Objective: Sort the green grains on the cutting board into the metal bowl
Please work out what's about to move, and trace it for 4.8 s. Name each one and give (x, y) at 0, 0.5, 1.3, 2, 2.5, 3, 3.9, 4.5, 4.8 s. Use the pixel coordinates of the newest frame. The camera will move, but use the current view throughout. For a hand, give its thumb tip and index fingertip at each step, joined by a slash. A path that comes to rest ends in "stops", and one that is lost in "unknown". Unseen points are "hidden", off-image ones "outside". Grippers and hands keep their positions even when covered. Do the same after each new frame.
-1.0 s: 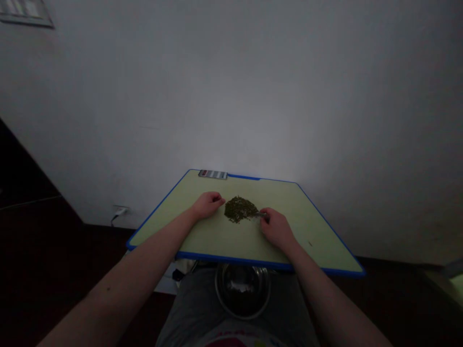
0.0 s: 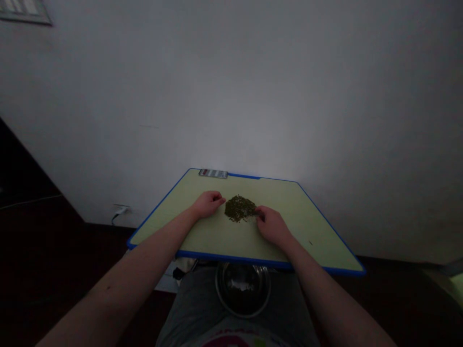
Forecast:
clear plastic scraper: (254, 213) (246, 215) (242, 228) (249, 237) (251, 247) (249, 241) (246, 232) (248, 247) (251, 233)
right hand: (259, 218)/(254, 211) (254, 217)/(247, 210) (252, 226)/(242, 219) (259, 235)/(250, 228) (262, 244)/(253, 237) (261, 240)/(252, 233) (257, 231)/(249, 225) (260, 246)/(251, 239) (261, 234)/(254, 226)

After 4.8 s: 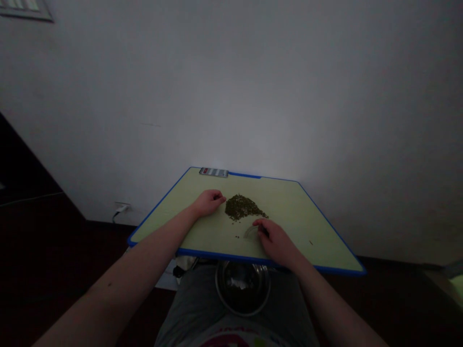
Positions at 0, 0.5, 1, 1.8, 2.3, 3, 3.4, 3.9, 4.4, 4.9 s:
clear plastic scraper: (252, 232) (242, 240) (251, 247) (241, 239) (247, 246) (248, 213) (237, 218) (233, 234) (237, 245) (241, 245)
right hand: (262, 233)/(254, 225) (253, 237)/(244, 231) (263, 246)/(254, 237) (252, 237)/(242, 231) (258, 244)/(249, 238) (253, 217)/(247, 210) (246, 218)/(238, 212) (242, 231)/(232, 226) (249, 240)/(237, 235) (253, 241)/(243, 236)

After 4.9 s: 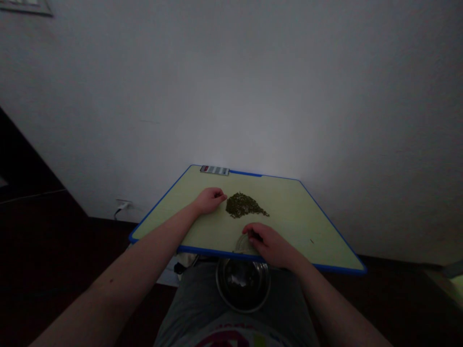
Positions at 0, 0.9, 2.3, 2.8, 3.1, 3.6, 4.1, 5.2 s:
clear plastic scraper: (242, 243) (241, 242) (264, 213) (259, 210) (257, 210) (264, 210) (260, 211) (270, 215)
right hand: (254, 239)/(244, 233) (253, 240)/(242, 235) (271, 216)/(267, 209) (265, 214)/(260, 207) (263, 214)/(258, 207) (268, 214)/(263, 208) (265, 215)/(261, 208) (275, 217)/(271, 211)

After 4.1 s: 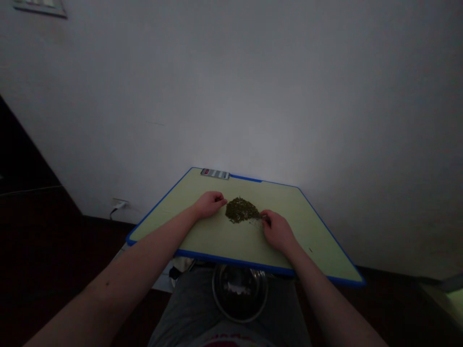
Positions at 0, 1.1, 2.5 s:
clear plastic scraper: (260, 217) (270, 222) (264, 219)
right hand: (265, 221)/(261, 214) (275, 224)/(271, 218) (270, 221)/(266, 214)

